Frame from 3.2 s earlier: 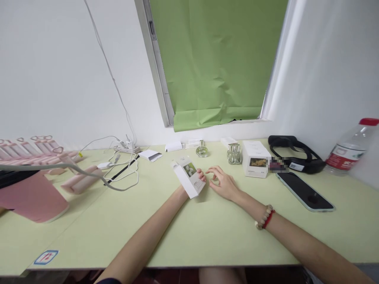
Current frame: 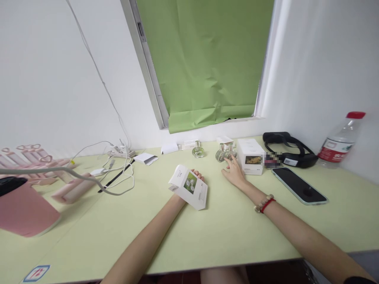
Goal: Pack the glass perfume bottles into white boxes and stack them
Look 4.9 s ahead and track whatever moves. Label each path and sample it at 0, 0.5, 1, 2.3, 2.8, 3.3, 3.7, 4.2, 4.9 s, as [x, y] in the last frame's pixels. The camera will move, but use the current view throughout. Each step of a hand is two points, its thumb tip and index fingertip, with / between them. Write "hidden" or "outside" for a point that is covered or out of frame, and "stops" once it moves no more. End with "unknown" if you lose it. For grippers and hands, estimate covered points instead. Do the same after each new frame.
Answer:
white perfume box with green flower picture: [189, 188] hidden hidden [188, 190] [183, 177] [186, 175] [200, 180] [199, 175] [197, 166]
round glass perfume bottle: [198, 151] [198, 151] [198, 151] [196, 152] [202, 163] [205, 174] hidden hidden [210, 172]
right hand: [224, 169]/[224, 160] [221, 173]/[217, 169] [215, 168]/[209, 159] [199, 165]/[195, 157] [209, 181]/[202, 172] [210, 182]/[211, 168] [209, 185]/[209, 164] [214, 176]/[213, 173] [211, 183]/[206, 186]

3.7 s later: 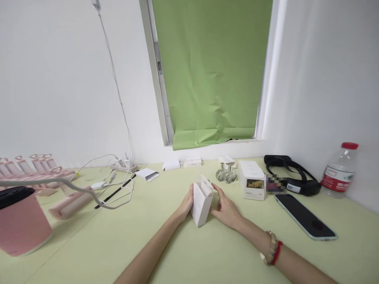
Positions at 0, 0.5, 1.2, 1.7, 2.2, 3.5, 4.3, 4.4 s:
white perfume box with green flower picture: [202, 202] [201, 195] [200, 186] [217, 196] [219, 199] stops
round glass perfume bottle: hidden hidden [212, 195] [230, 180] [224, 184] hidden hidden hidden
right hand: [211, 208]/[212, 184] [217, 198]/[215, 194] [213, 206]/[209, 208] [226, 189]/[234, 173] [223, 188]/[223, 173] [224, 192]/[221, 196] [232, 187]/[221, 179] [231, 187]/[221, 181]

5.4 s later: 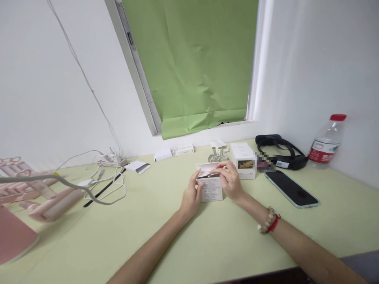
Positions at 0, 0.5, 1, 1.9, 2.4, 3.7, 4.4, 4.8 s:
left hand: [201, 183]/[199, 171] [201, 185]/[204, 176] [201, 184]/[204, 176] [201, 185]/[208, 177] [202, 185]/[206, 178] [205, 184]/[206, 179] [205, 183]/[205, 176] [214, 191]/[208, 171]
right hand: [222, 172]/[210, 173] [224, 169]/[222, 167] [220, 174]/[216, 172] [218, 162]/[215, 166] [214, 170]/[209, 169] [213, 175]/[209, 175] [213, 173]/[209, 173] [214, 170]/[220, 181]

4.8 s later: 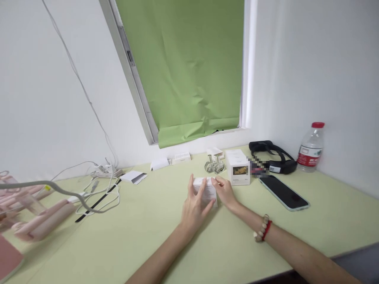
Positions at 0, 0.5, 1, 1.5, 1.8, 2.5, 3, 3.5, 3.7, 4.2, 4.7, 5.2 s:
white perfume box with green flower picture: [207, 192] [205, 191] [206, 184] [208, 187] [212, 191] [215, 190] [220, 187] [236, 183] [240, 182] stops
left hand: [211, 199]/[205, 179] [215, 202]/[193, 176] [205, 195]/[208, 197] [206, 201]/[207, 201] [209, 207]/[207, 200] [207, 201]/[209, 199] [207, 202]/[212, 200] stops
right hand: [211, 178]/[217, 189] [212, 180]/[218, 191] [204, 195]/[209, 171] [208, 200]/[210, 179] [211, 198]/[210, 187] [222, 188]/[215, 178] [229, 183]/[215, 179] [245, 176]/[232, 171] [250, 174]/[237, 169] [244, 168]/[240, 167] [231, 171]/[247, 155] [232, 169]/[240, 163]

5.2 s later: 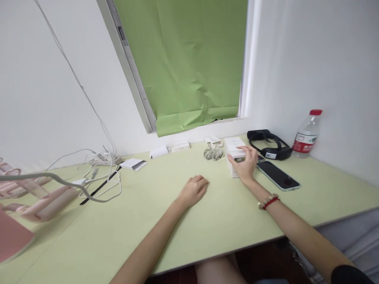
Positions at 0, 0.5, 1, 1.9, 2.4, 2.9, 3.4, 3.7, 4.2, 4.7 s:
right hand: [230, 155]/[238, 149] [231, 158]/[243, 144] [233, 158]/[238, 147] [230, 155]/[246, 141] [229, 158]/[250, 149] [232, 157]/[250, 152] [231, 155]/[250, 149] [236, 153]/[246, 150] [240, 152]/[245, 151] [237, 154]/[239, 149]

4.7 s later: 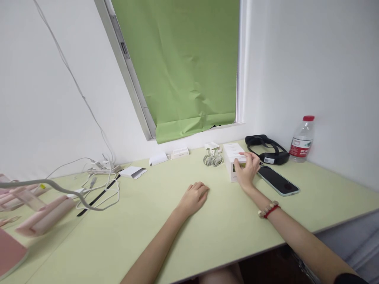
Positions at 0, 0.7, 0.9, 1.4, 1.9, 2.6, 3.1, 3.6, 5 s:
folded white cardboard insert: [212, 145] [212, 145] [212, 145] [212, 145] [212, 145] [212, 145] [212, 145] [212, 145] [201, 150]
left hand: [206, 193]/[210, 191] [206, 193]/[210, 191] [204, 191]/[206, 190] [188, 195]/[192, 197] [191, 194]/[195, 197] [189, 168]/[192, 170] [197, 158]/[198, 155] [207, 157]/[209, 153] [200, 158]/[200, 159]
right hand: [237, 160]/[239, 155] [214, 182]/[211, 183] [212, 187]/[212, 190] [212, 194]/[222, 194] [201, 189]/[205, 194] [195, 192]/[197, 196] [184, 205]/[188, 206] unknown

